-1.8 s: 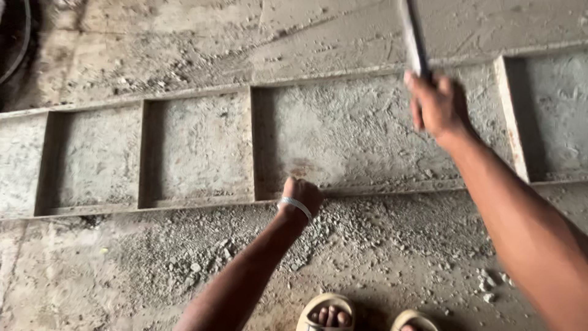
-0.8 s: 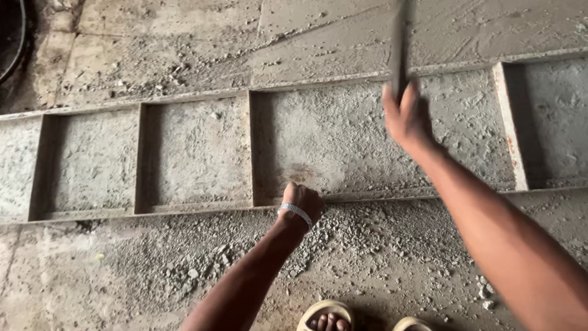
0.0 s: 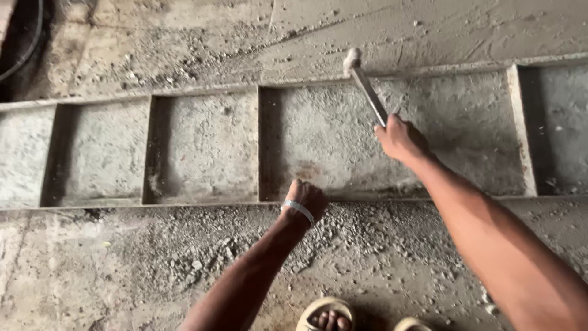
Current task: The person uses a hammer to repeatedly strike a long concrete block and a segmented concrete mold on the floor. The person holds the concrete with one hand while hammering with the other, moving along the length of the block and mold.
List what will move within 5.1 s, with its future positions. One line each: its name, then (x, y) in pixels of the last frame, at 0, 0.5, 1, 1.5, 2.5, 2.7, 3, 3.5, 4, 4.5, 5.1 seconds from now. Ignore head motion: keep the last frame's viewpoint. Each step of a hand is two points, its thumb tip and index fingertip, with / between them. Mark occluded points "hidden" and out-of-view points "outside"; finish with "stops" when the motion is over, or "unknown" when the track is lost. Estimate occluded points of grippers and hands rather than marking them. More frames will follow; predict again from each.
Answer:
small sledgehammer with metal handle: (367, 92) (409, 30) (402, 57) (395, 84) (521, 31) (534, 36) (451, 83) (456, 84) (474, 31) (440, 44) (408, 110)
left hand: (321, 210)/(306, 211) (319, 209)/(312, 205) (318, 205)/(309, 201) (320, 200)/(311, 201) (318, 203)/(313, 202) (317, 203)/(310, 201) (325, 202)/(315, 199) (338, 184)/(329, 132) (339, 184)/(327, 134) (339, 182)/(330, 136) (342, 185)/(332, 142)
right hand: (377, 123)/(388, 124) (389, 62)/(402, 58) (402, 98)/(409, 110) (400, 125)/(408, 125) (488, 74)/(491, 97) (489, 67)/(492, 78) (446, 125)/(457, 129) (447, 118)/(449, 127) (443, 57)/(445, 62) (429, 83)/(432, 98) (416, 146)/(429, 157)

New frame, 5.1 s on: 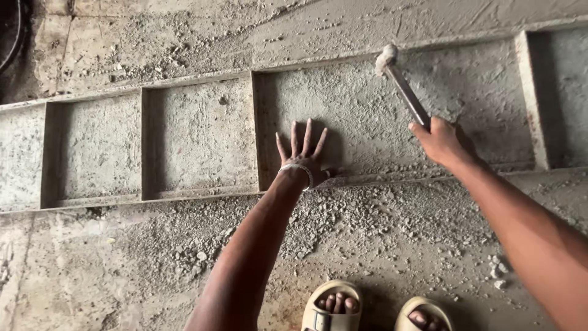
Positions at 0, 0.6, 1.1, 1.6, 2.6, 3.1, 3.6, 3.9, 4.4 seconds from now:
small sledgehammer with metal handle: (406, 90) (391, 113) (402, 95) (406, 107) (368, 64) (420, 17) outside (447, 51) outside
left hand: (339, 173)/(327, 129) (354, 186)/(335, 142) (355, 201)/(346, 155) (357, 199)/(352, 148) (355, 201)/(352, 158) (353, 196)/(355, 149) (345, 193)/(352, 148) (354, 189)/(349, 149) (354, 193)/(351, 149)
right hand: (415, 129)/(429, 139) (428, 124)/(449, 124) (437, 110)/(460, 105) (432, 124)/(462, 117) (384, 83)/(380, 111) (428, 58)/(409, 91) (468, 21)/(462, 68) (453, 74)/(451, 109) (512, 32)/(513, 54)

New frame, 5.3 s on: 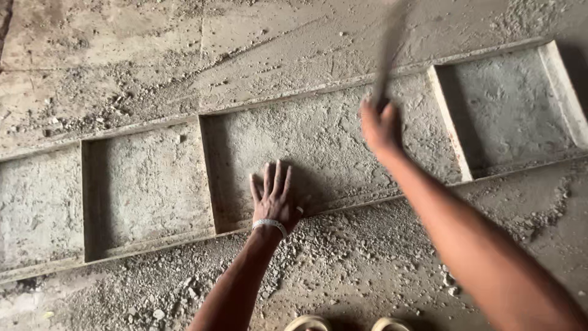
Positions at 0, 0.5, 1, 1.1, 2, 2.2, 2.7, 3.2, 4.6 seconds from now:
small sledgehammer with metal handle: (389, 53) (371, 33) (362, 80) (379, 55) (405, 86) (433, 130) (423, 213) (429, 186) hidden
long segmented concrete mold panel: (226, 172) (226, 172) (226, 172) (226, 172) (226, 172) (226, 172) (226, 172) (226, 172) (228, 159)
left hand: (309, 197)/(288, 164) (321, 212)/(299, 169) (319, 213)/(299, 169) (320, 212)/(298, 167) (314, 228)/(303, 174) (314, 226)/(301, 175) (313, 227)/(297, 183) (309, 244)/(297, 200) (265, 212)/(261, 194)
right hand: (362, 95)/(365, 114) (363, 87)/(371, 87) (376, 113)/(380, 139) (392, 97)/(394, 128) (399, 118)/(405, 129) (409, 187)/(420, 206) (423, 257)/(438, 279) (368, 224)/(385, 228) (308, 196)/(309, 184)

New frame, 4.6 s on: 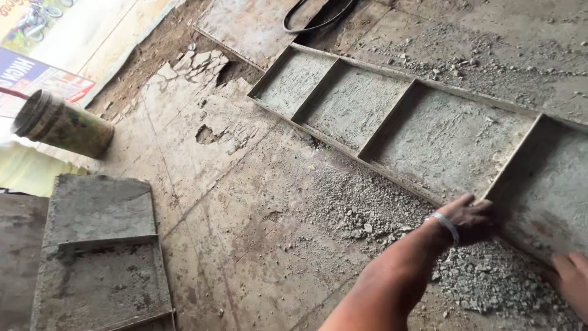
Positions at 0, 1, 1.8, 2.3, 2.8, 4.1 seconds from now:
long segmented concrete mold panel: (519, 170) (500, 210) outside (546, 125) (567, 123) outside
left hand: (488, 240)/(498, 223) (501, 275)/(495, 246) outside outside outside outside
right hand: (539, 270)/(553, 261) outside outside outside outside outside

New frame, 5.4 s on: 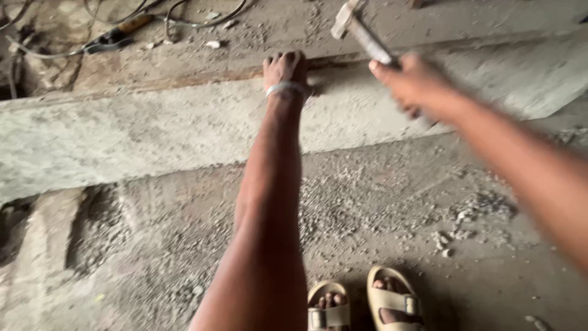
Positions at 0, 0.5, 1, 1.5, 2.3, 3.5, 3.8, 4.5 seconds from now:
small sledgehammer with metal handle: (369, 41) (404, 61) (432, 24) (412, 11) (547, 14) outside (526, 43) (584, 31)
long segmented concrete mold panel: (271, 118) (268, 112) (266, 118) (276, 116) (281, 109) (292, 94) (283, 105) (284, 107)
left hand: (318, 94)/(299, 57) (316, 89)/(300, 45) (326, 88)/(301, 64) (328, 87)/(314, 51) (346, 78)/(319, 49) (335, 61)/(320, 34) (334, 68)/(320, 41) (339, 81)/(321, 36)
right hand: (384, 69)/(392, 85) (427, 86)/(442, 84) (434, 62)/(443, 63) (430, 55)/(445, 46) outside/(522, 10) outside (521, 81)/(543, 97) (576, 63)/outside

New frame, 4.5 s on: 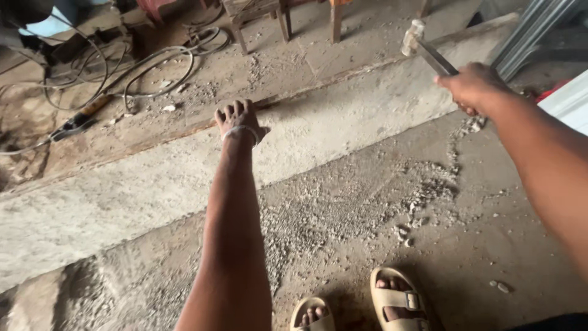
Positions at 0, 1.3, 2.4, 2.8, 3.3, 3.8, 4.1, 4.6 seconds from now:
small sledgehammer with metal handle: (434, 58) (345, 75) (401, 30) (435, 25) (397, 60) (399, 64) (412, 60) (432, 52)
left hand: (272, 129)/(248, 97) (259, 125)/(242, 97) (262, 128)/(242, 111) (258, 128)/(238, 113) (257, 128)/(239, 112) (256, 130)/(237, 115) (269, 123)/(239, 119) (269, 119)/(239, 118)
right hand: (438, 80)/(456, 97) (360, 104)/(375, 108) (392, 68)/(409, 84) (424, 65)/(439, 72) (422, 95)/(438, 94) (419, 97)/(431, 101) (448, 32)/(459, 36) (449, 86)/(467, 87)

